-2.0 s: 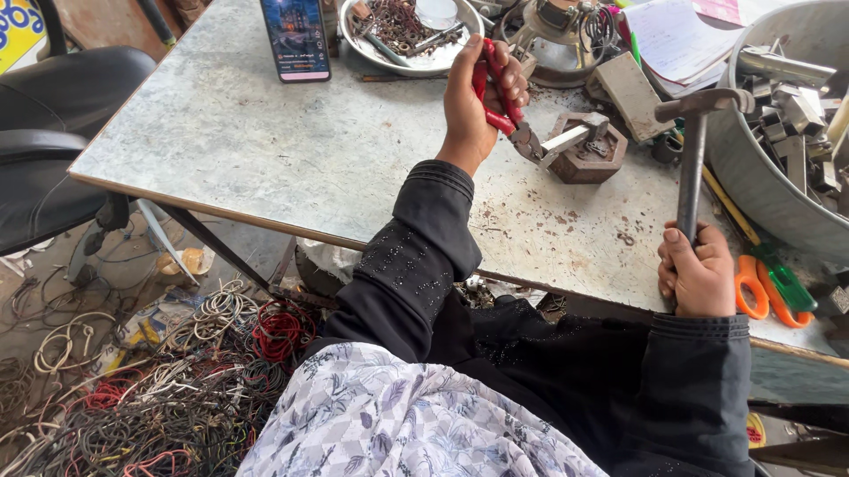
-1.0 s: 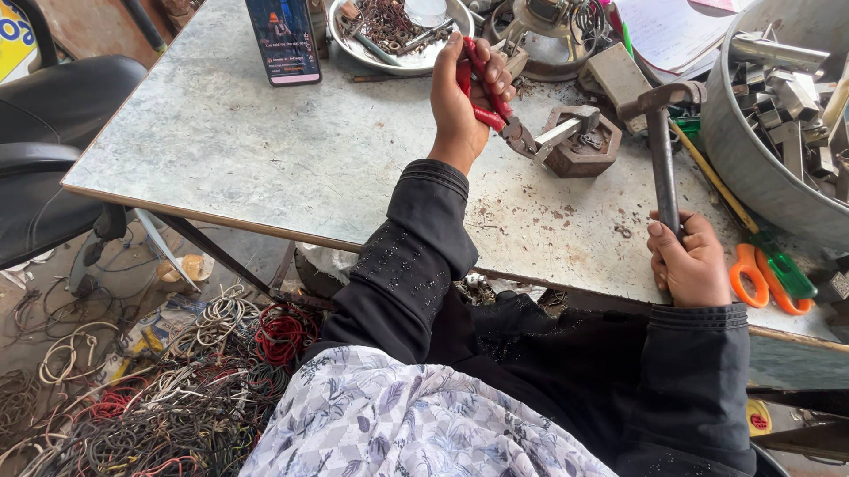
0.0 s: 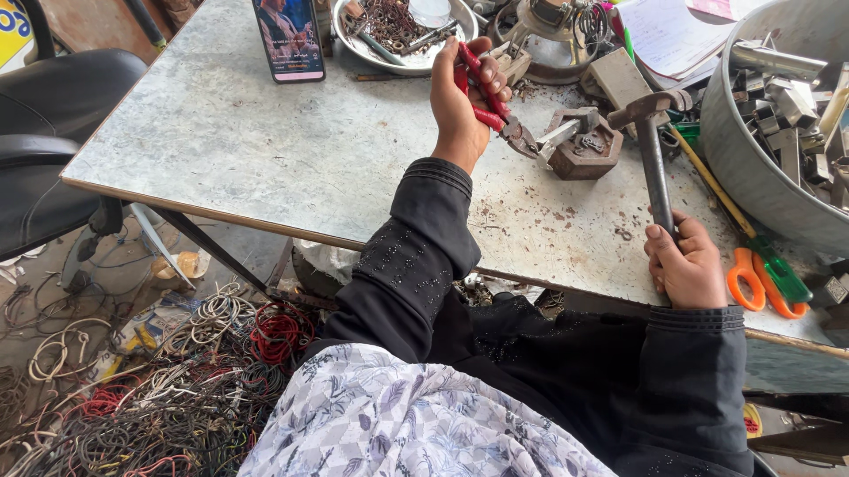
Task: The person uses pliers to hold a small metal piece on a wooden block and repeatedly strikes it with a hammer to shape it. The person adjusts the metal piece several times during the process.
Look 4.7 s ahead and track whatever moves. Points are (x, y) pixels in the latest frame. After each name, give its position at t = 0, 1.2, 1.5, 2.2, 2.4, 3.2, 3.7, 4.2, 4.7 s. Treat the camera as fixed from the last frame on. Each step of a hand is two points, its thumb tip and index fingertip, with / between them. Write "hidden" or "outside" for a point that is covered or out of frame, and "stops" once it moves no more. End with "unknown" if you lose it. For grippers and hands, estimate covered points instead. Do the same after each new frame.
claw hammer: (655, 172) (645, 174) (642, 176) (562, 225) (611, 159) (643, 162) (655, 172) (687, 166) (660, 166)
silver metal handle piece: (564, 133) (562, 134) (561, 134) (559, 141) (553, 146) (552, 142) (546, 135) (550, 133) (553, 136)
left hand: (448, 42)/(484, 49) (451, 41)/(474, 63) (452, 41)/(475, 63) (445, 38)/(471, 63) (444, 32)/(472, 61) (444, 34)/(473, 64) stops
right hand: (651, 226)/(651, 215) (650, 227)/(649, 216) (649, 229)/(649, 218) (618, 254)/(602, 220) (634, 225)/(631, 179) (659, 220)/(657, 170) (651, 229)/(676, 192) (668, 222)/(691, 190) (780, 210)/(779, 201)

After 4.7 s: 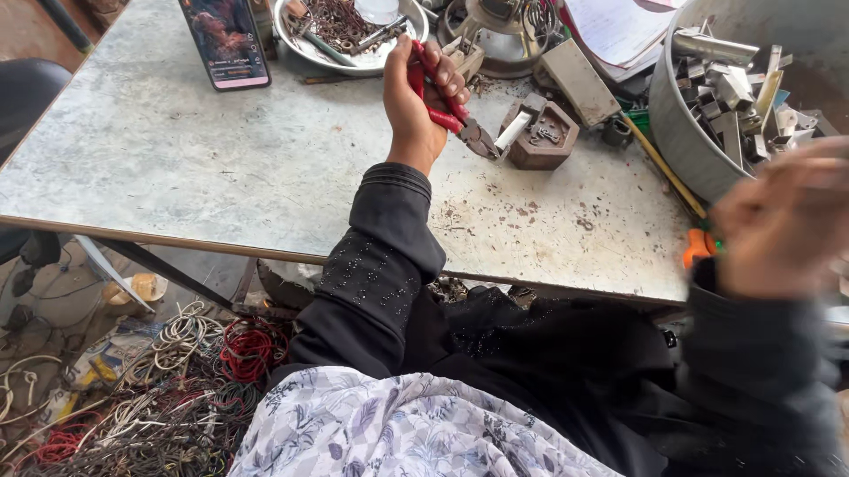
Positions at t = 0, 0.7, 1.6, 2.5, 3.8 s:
red-handled pliers: (454, 114) (454, 109) (456, 117) (465, 123) (469, 121)
claw hammer: (621, 150) (587, 152) (630, 159) (618, 140) outside
silver metal handle piece: (515, 129) (505, 119) (512, 119) (530, 137) (534, 133)
right hand: (736, 186)/(734, 177) (616, 197)/(617, 173) (619, 212)/(635, 177) (622, 191)/(631, 155) (774, 155)/(834, 99)

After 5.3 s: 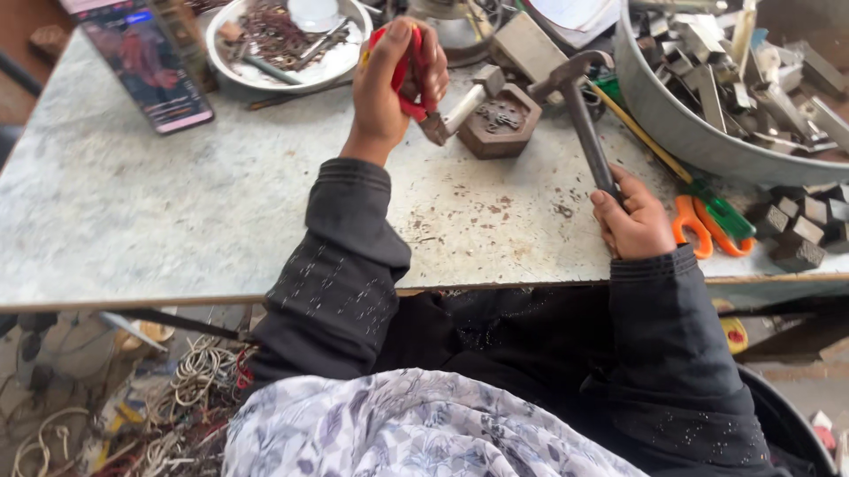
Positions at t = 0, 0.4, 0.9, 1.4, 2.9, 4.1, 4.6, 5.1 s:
red-handled pliers: (421, 99) (444, 101) (445, 101) (423, 97) (406, 97) (425, 122) (447, 136) (458, 133)
claw hammer: (590, 142) (626, 65) (649, 40) (634, 57) (609, 130) (603, 166) stops
silver metal handle piece: (468, 103) (488, 100) (488, 99) (480, 101) (478, 112) (496, 155) (524, 189) (542, 186)
left hand: (396, 24)/(424, 58) (443, 49)/(463, 84) (447, 48)/(468, 85) (384, 22)/(421, 56) (316, 12)/(367, 40) (348, 14)/(413, 65) (374, 28)/(439, 79) (377, 29)/(443, 69)
right hand: (594, 195)/(599, 166) (641, 170)/(670, 110) (649, 166)/(667, 103) (633, 167)/(659, 103) (603, 179)/(622, 125) (535, 204)/(577, 122) (541, 204)/(545, 162) (545, 201)/(562, 177)

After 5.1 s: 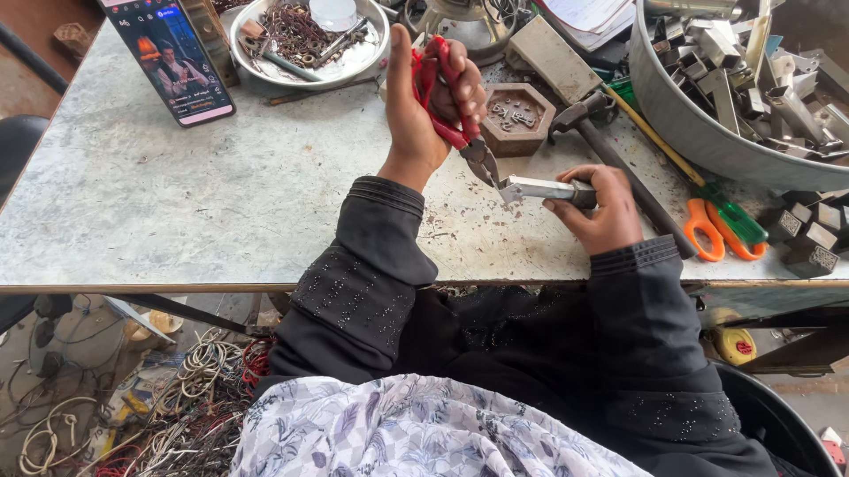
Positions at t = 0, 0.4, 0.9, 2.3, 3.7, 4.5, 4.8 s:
red-handled pliers: (464, 135) (461, 131) (462, 127) (476, 135) (445, 134) (458, 137) (457, 133)
silver metal handle piece: (547, 189) (538, 182) (546, 178) (541, 176) (527, 189) (536, 192) (535, 187)
left hand: (386, 33)/(450, 73) (407, 49)/(461, 83) (411, 53)/(453, 85) (472, 85)/(480, 87) (400, 52)/(425, 72) (408, 57)/(443, 76) (404, 56)/(434, 74)
right hand: (549, 204)/(566, 181) (561, 200)/(562, 175) (560, 196)/(568, 178) (539, 201)/(562, 180) (540, 217)/(543, 188) (552, 209)/(535, 182) (552, 206)/(539, 180)

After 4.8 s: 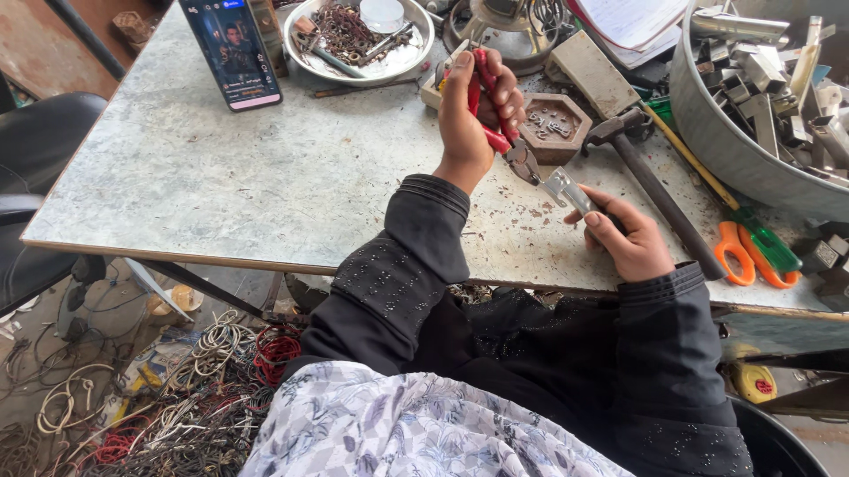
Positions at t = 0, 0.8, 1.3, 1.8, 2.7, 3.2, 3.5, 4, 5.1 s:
red-handled pliers: (507, 134) (501, 134) (511, 143) (509, 144) (515, 152) (478, 207) (481, 270) (514, 313) (515, 292)
silver metal handle piece: (576, 196) (561, 184) (570, 202) (561, 200) (565, 199) (562, 226) (565, 243) stops
left hand: (464, 54)/(490, 74) (492, 73)/(507, 88) (507, 77)/(518, 99) (499, 76)/(514, 95) (511, 90)/(526, 107) (507, 188)/(508, 193) (512, 256)/(502, 257) (555, 356)/(528, 320) (519, 321)/(536, 318)
right hand: (591, 216)/(580, 189) (569, 233)/(586, 178) (566, 224)/(622, 151) (549, 252)/(586, 181) (552, 285)/(593, 205) (557, 285)/(587, 213) (563, 286)/(587, 223) (542, 321)/(527, 306) (528, 314)/(521, 290)

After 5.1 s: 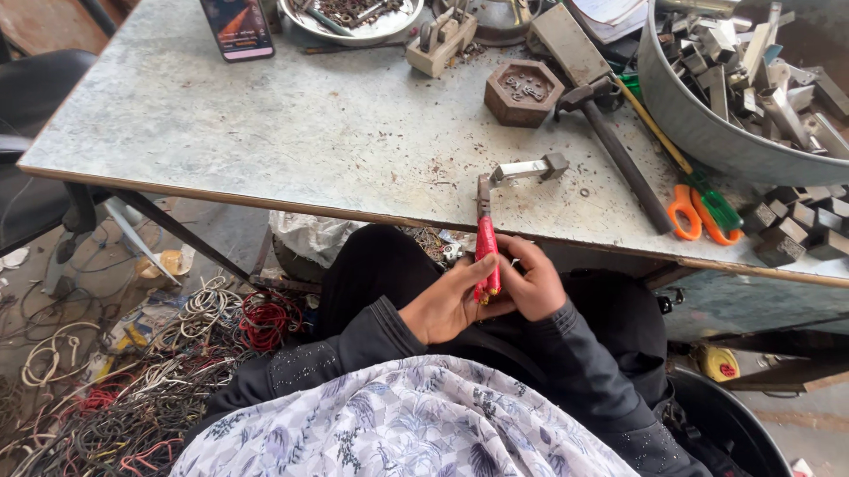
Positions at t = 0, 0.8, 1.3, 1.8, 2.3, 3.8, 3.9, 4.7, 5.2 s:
red-handled pliers: (486, 236) (493, 240) (497, 231) (496, 233) (492, 235) (480, 219) (478, 219) (485, 235) (490, 233)
claw hammer: (613, 146) (613, 146) (613, 146) (613, 146) (613, 146) (613, 146) (610, 149) (640, 230) (611, 236)
silver metal handle piece: (528, 168) (528, 168) (521, 178) (522, 179) (517, 184) (514, 162) (507, 164) (519, 176) (520, 173)
left hand: (485, 256)/(503, 262) (499, 237)/(512, 242) (494, 242)/(512, 249) (493, 240)/(513, 246) (485, 230)/(512, 250) (488, 225)/(487, 254) (485, 220)/(485, 250) (495, 240)/(489, 265) (500, 237)/(494, 266)
right hand: (497, 258)/(492, 238) (604, 219)/(619, 191) (537, 190)/(528, 165) (531, 195)/(531, 171) (529, 199)/(531, 175) (626, 198)/(636, 162) (627, 196)/(641, 158) (603, 287)/(639, 246) (609, 296)/(629, 256)

